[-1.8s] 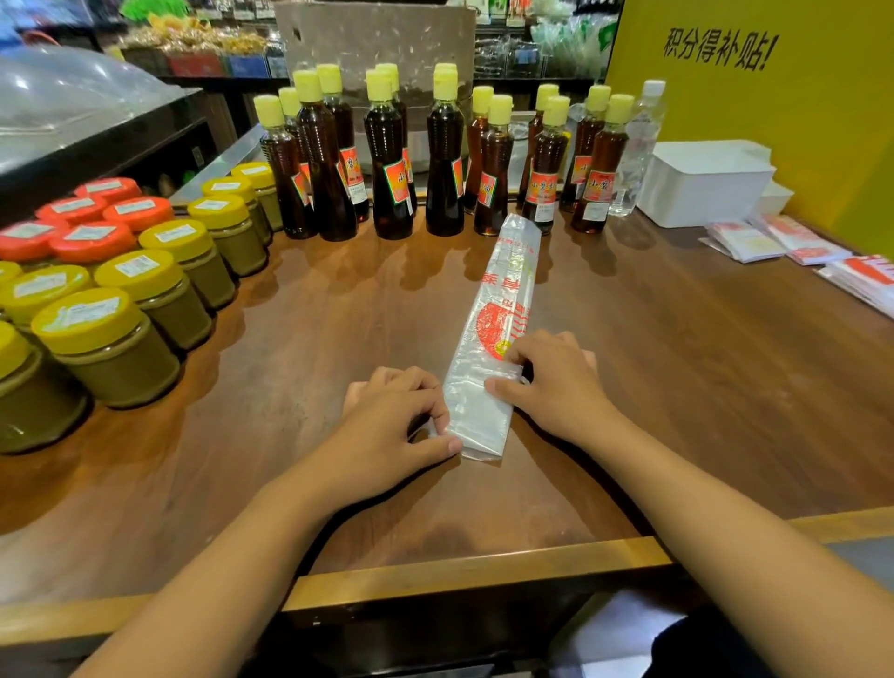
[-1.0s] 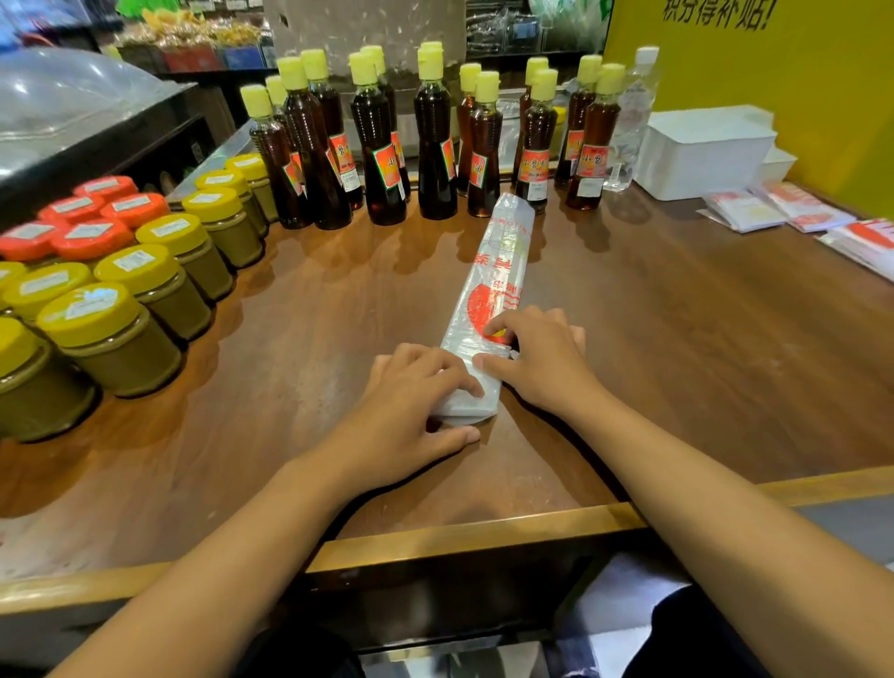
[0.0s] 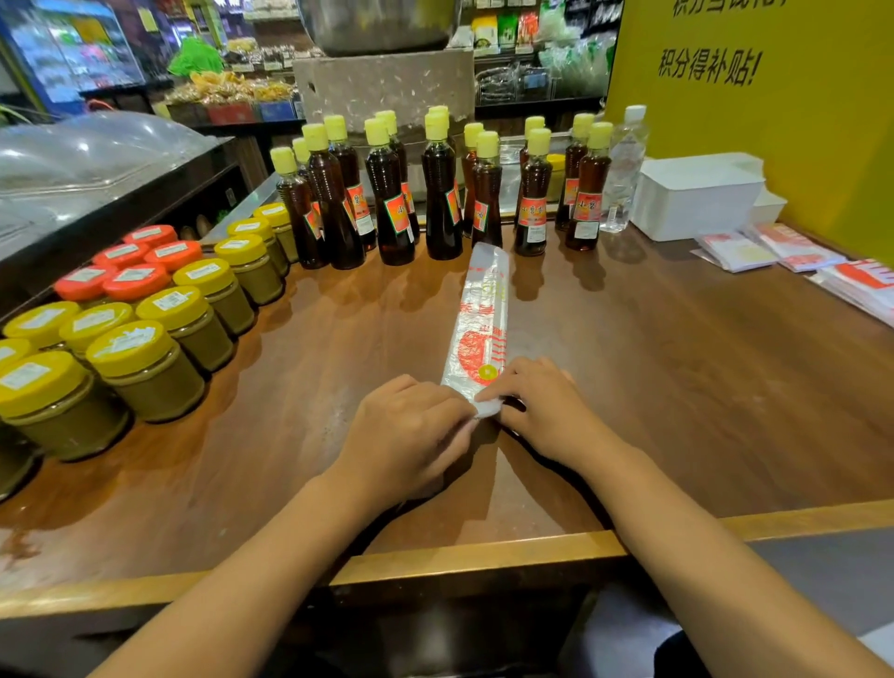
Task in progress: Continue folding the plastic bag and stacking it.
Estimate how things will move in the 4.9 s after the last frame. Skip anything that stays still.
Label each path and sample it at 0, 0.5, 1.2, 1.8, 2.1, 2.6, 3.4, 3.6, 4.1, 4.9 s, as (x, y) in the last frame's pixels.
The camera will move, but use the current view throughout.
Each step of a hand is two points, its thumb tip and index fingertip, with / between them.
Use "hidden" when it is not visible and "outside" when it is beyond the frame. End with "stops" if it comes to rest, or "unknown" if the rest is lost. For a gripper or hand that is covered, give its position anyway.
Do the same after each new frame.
folded white plastic bag with red print: (478, 333) (478, 336) (474, 330) (470, 326) (473, 325) (476, 321) (474, 324) (473, 325) (473, 326) (474, 311)
left hand: (474, 424)/(468, 417) (436, 414)/(456, 376) (461, 395)/(456, 397) (445, 362)/(430, 392) (449, 365)/(427, 370) (450, 364)/(462, 335) (451, 369)/(456, 332) (465, 391)/(456, 337) (468, 387)/(470, 341) (460, 378)/(464, 335)
right hand: (485, 403)/(470, 388) (492, 392)/(483, 391) (489, 387)/(485, 399) (498, 361)/(510, 394) (493, 368)/(514, 360) (493, 368)/(486, 341) (483, 371)/(485, 332) (475, 395)/(485, 333) (480, 381)/(479, 334) (500, 344)/(492, 341)

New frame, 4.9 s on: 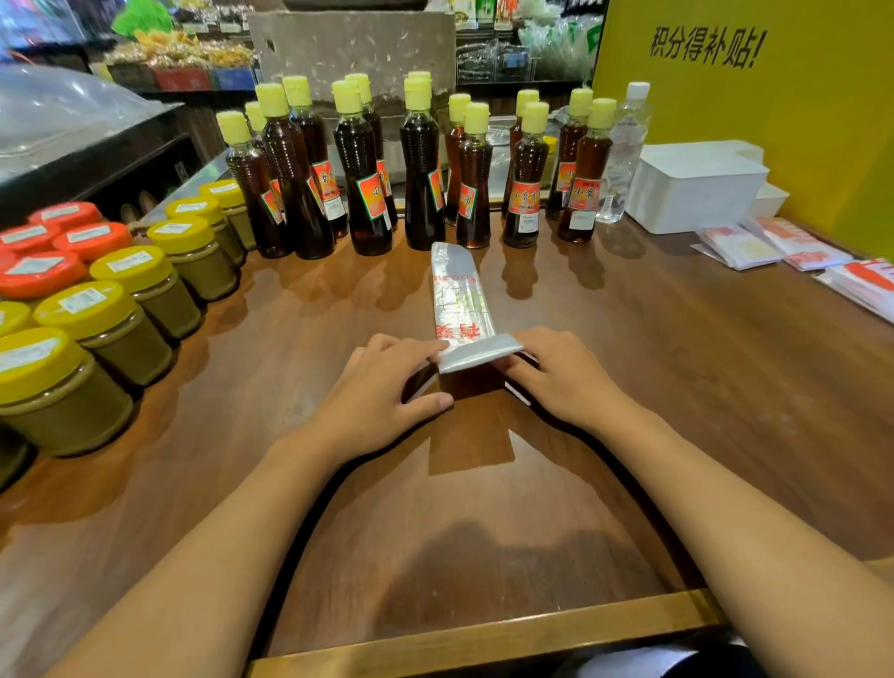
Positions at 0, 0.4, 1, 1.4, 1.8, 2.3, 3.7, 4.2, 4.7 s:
folded white plastic bag with red print: (465, 315) (470, 334) (462, 348) (459, 345) (463, 344) (467, 346) stops
left hand: (449, 394)/(453, 343) (445, 367)/(437, 390) (437, 369)/(422, 408) (437, 368)/(417, 382) (439, 376)/(425, 314) (462, 387)/(452, 350) (457, 374)/(462, 331) (466, 397)/(450, 332) (466, 413)/(451, 334)
right hand: (496, 354)/(484, 348) (486, 349)/(482, 375) (479, 358)/(486, 382) (474, 360)/(490, 333) (466, 367)/(490, 282) (474, 360)/(484, 322) (473, 373)/(473, 329) (485, 411)/(484, 336) (487, 411)/(491, 332)

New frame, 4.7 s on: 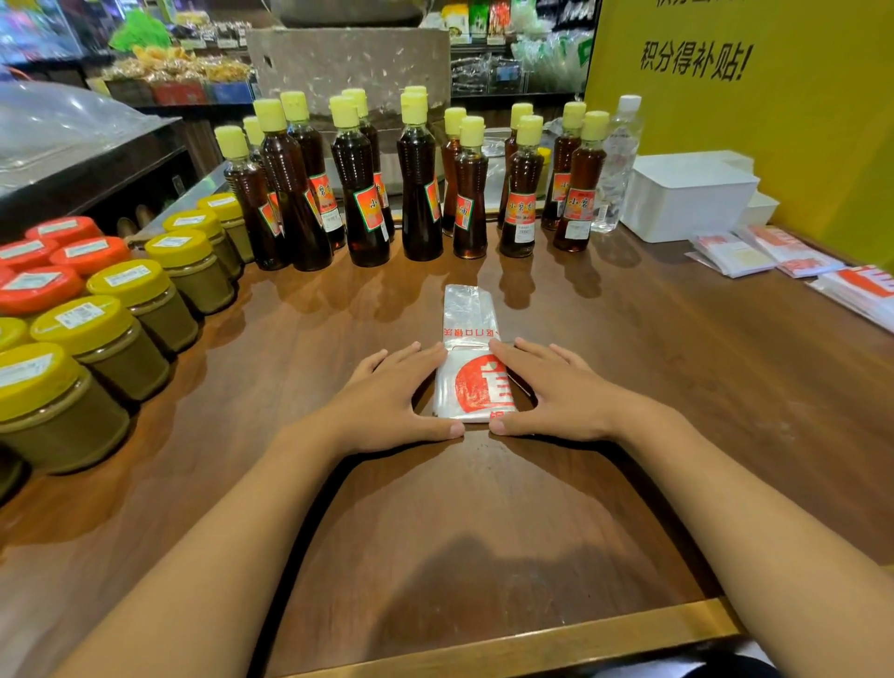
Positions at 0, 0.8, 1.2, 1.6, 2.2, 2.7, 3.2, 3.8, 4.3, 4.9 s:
folded white plastic bag with red print: (472, 358) (479, 346) (482, 353) (491, 362) (493, 372) (494, 373) (511, 453) (506, 449) (502, 446) (560, 482)
left hand: (465, 424)/(450, 344) (443, 366)/(441, 320) (462, 368)/(448, 323) (481, 375)/(464, 318) (478, 364)/(491, 324) (489, 374)/(487, 334) (533, 495)/(507, 413) (520, 469)/(493, 400) (504, 452)/(487, 396) (583, 531)/(548, 446)
right hand: (487, 422)/(489, 342) (495, 357)/(486, 344) (494, 359)/(502, 351) (506, 358)/(513, 326) (507, 370)/(494, 323) (504, 374)/(501, 334) (529, 482)/(514, 410) (519, 464)/(509, 405) (507, 444)/(502, 389) (575, 500)/(556, 436)

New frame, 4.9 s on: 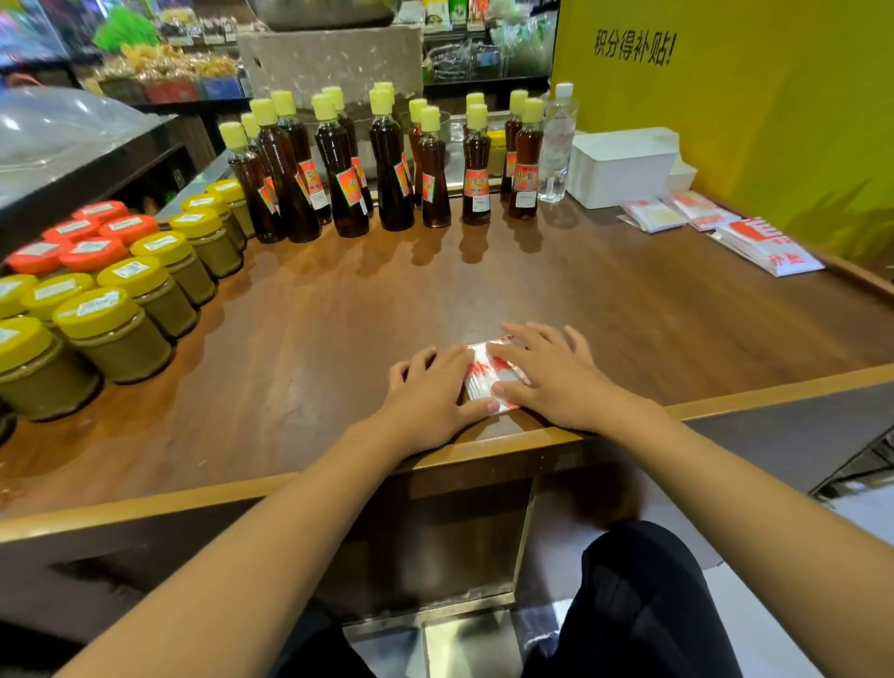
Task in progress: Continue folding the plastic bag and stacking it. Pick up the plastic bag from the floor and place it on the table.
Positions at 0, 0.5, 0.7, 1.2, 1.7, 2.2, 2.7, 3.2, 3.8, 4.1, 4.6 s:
folded white plastic bag with red print: (489, 375) (628, 326) (650, 312) (668, 253) (685, 240) (703, 247) (703, 247) (703, 247) (703, 247) hidden hidden
left hand: (498, 397)/(480, 349) (647, 348)/(606, 319) (643, 324)/(612, 303) (609, 312)/(585, 280) (606, 307)/(578, 278) (581, 311)/(567, 288) (411, 362)/(393, 318) (337, 311)/(314, 282) (129, 159)/(103, 136) outside unknown
right hand: (493, 378)/(485, 341) (642, 340)/(630, 321) (652, 326)/(661, 315) (670, 267)/(681, 262) (682, 253)/(701, 241) (603, 312)/(613, 290) (450, 332)/(456, 294) (355, 290)/(363, 271) (205, 94)/(233, 92) outside/(38, 115) unknown

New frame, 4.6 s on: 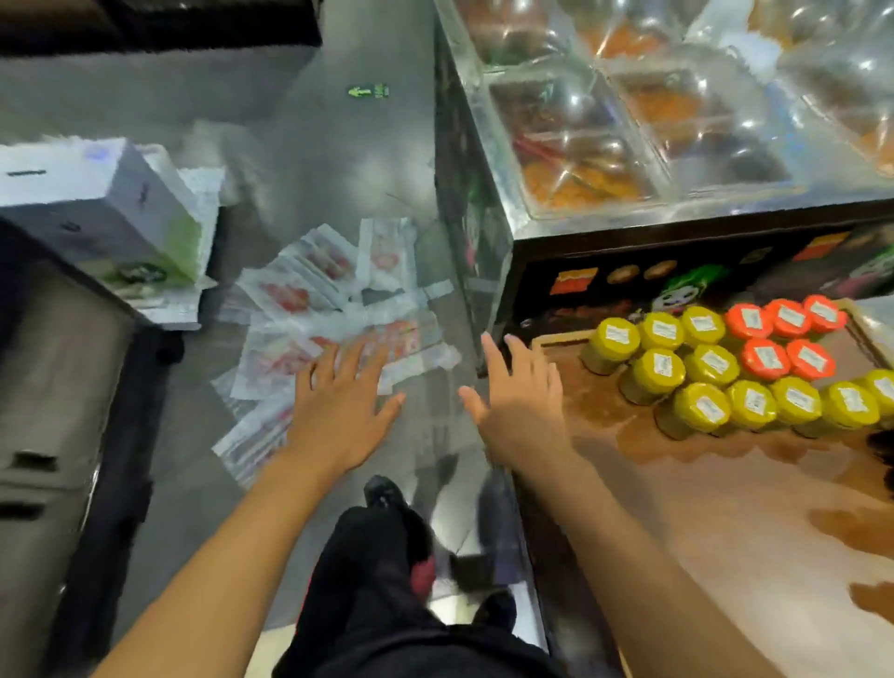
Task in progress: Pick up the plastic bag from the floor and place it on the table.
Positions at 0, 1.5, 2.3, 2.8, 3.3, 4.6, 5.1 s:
translucent plastic bag with red logo: (256, 440) (256, 440) (256, 440) (256, 440) (266, 413) (239, 401) (67, 390)
large translucent plastic bag with red logo: (300, 356) (300, 356) (300, 356) (300, 356) (301, 355) (250, 378) (96, 361)
left hand: (400, 387)/(378, 332) (251, 414)/(230, 407) (301, 460)/(286, 453) (296, 440)/(281, 427) (296, 437)/(273, 419) (246, 406)/(248, 414) (117, 375)/(121, 370)
right hand: (464, 392)/(488, 356) (285, 381)/(279, 367) (317, 440)/(297, 431) (306, 418)/(293, 409) (293, 380)/(287, 376) (261, 383)/(260, 384) (149, 338)/(142, 354)

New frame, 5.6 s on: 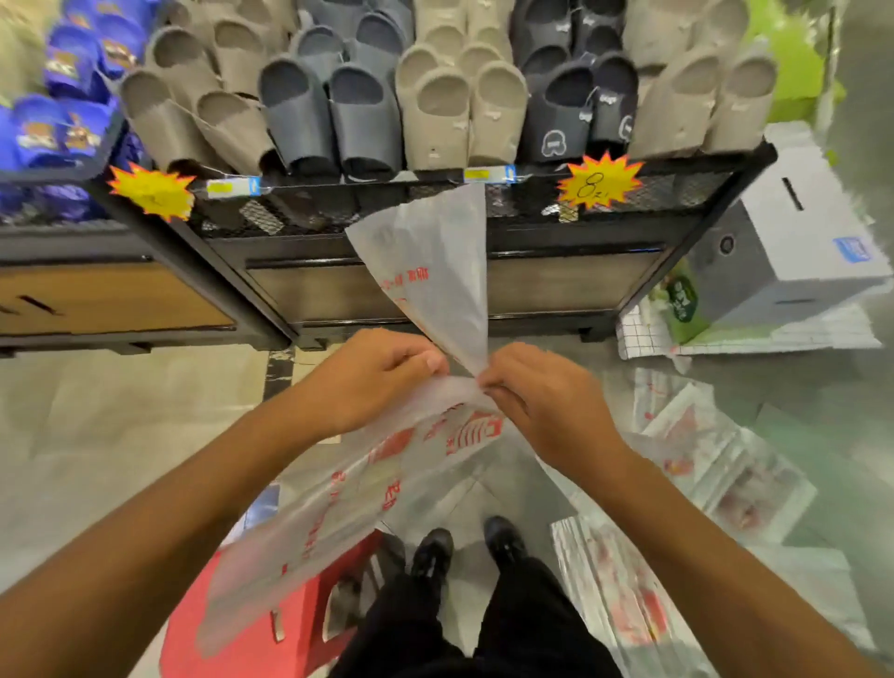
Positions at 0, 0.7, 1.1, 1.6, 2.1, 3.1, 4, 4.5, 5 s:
translucent plastic bag with red logo: (370, 482) (287, 670) outside outside outside outside outside stops
large translucent plastic bag with red logo: (444, 287) (208, 518) outside outside outside outside outside outside hidden
left hand: (437, 357)/(448, 378) outside outside outside unknown
right hand: (486, 382)/(486, 389) (299, 630)/(263, 646) outside outside outside outside outside outside outside

